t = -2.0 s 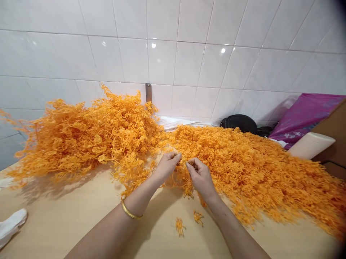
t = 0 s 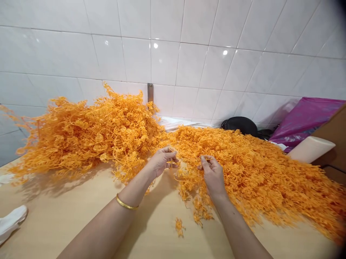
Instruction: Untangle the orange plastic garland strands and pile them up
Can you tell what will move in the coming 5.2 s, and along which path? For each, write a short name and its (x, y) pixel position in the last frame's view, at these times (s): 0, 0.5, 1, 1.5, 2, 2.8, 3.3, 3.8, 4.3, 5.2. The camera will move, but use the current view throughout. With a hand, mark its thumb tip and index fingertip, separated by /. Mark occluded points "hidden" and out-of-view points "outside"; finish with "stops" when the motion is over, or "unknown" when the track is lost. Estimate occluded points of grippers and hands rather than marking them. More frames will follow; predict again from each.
orange plastic garland strand: (187, 180) (180, 172) (184, 169) (191, 181) (190, 185) (189, 184) (187, 178) (184, 184) (183, 186) (186, 173)
left hand: (179, 154)/(174, 154) (175, 151)/(176, 157) (183, 153)/(175, 159) (192, 156)/(185, 168) (193, 170)/(187, 172) (193, 171)/(189, 171) (190, 165)/(190, 164) (192, 166)/(191, 170) unknown
right hand: (202, 157)/(201, 160) (199, 162)/(199, 154) (199, 158)/(201, 163) (203, 157)/(203, 156) (197, 160)/(196, 164) (215, 156)/(216, 153) (194, 160)/(190, 158) (190, 163)/(186, 161) (208, 153)/(208, 162) (192, 162)/(189, 166)

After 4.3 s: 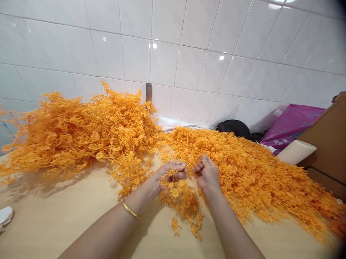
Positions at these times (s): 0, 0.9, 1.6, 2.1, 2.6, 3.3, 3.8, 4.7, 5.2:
orange plastic garland strand: (180, 186) (183, 173) (184, 174) (187, 174) (182, 172) (186, 174) (186, 172) (186, 162) (174, 160)
right hand: (205, 154)/(204, 163) (189, 163)/(186, 166) (199, 156)/(197, 156) (198, 157)/(196, 160) (205, 156)/(205, 156) (193, 159)/(193, 168) unknown

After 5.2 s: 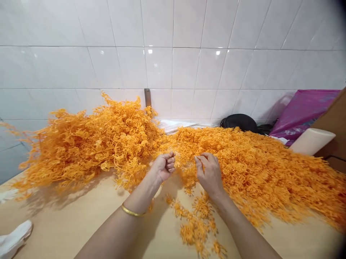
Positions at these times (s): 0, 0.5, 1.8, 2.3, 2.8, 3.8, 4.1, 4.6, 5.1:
orange plastic garland strand: (178, 163) (182, 170) (201, 171) (206, 179) (205, 189) (181, 165) (174, 170) (175, 177) (170, 169)
right hand: (197, 160)/(195, 159) (182, 169)/(179, 164) (189, 174)/(185, 166) (190, 171)/(187, 158) (193, 171)/(189, 166) (197, 164)/(194, 162) (197, 157)/(190, 161) (182, 170)/(183, 175) (197, 162)/(195, 160)

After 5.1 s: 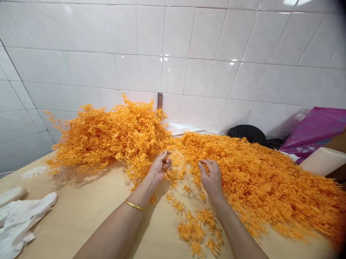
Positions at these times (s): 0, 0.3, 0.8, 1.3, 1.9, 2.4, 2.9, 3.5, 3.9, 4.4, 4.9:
orange plastic garland strand: (175, 167) (189, 170) hidden hidden hidden hidden hidden hidden hidden hidden hidden
orange plastic garland strand: hidden hidden hidden hidden hidden hidden hidden (124, 177) (124, 177) (119, 177) (103, 184)
bunch of small orange plastic sprigs: (196, 226) (196, 226) (196, 226) (196, 226) (199, 174) (197, 168) hidden hidden hidden hidden hidden
left hand: (168, 151)/(170, 153) (181, 152)/(184, 151) outside outside/(299, 252) (203, 183)/(197, 168) (202, 170)/(196, 165) (194, 197)/(193, 193) (126, 155)/(125, 159) (138, 131)/(141, 134) (136, 137)/(139, 135) (119, 148)/(121, 139)
right hand: (200, 164)/(198, 162) (180, 177)/(180, 168) unknown

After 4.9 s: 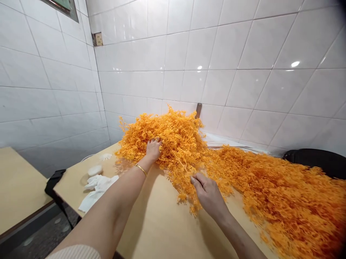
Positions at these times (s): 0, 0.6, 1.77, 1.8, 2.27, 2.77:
orange plastic garland strand: (189, 186) (251, 230) outside outside (242, 249) (252, 235)
left hand: (160, 151)/(163, 143) (159, 149)/(161, 143) (201, 195)/(200, 185) (204, 192)/(202, 185) (229, 213)/(217, 209) (214, 183)/(214, 181)
right hand: (193, 178)/(200, 190) (269, 253)/outside outside/(341, 178) outside/(329, 179) outside (282, 197)/(269, 196)

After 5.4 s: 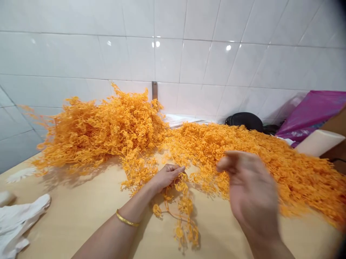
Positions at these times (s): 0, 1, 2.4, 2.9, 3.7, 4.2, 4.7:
orange plastic garland strand: (180, 203) (181, 200) (169, 209) (182, 214) (178, 215) (177, 219) (176, 220)
left hand: (186, 167)/(186, 178) (180, 162)/(180, 163) (178, 161)/(181, 166) (181, 163)/(181, 171) (185, 167)/(185, 173) (187, 170)/(186, 176) (187, 171)/(185, 178)
right hand: (237, 172)/(224, 164) (182, 167)/(180, 168) (192, 159)/(189, 159) (186, 162)/(187, 162) (203, 151)/(202, 152) (200, 152)/(203, 159) (192, 157)/(194, 165)

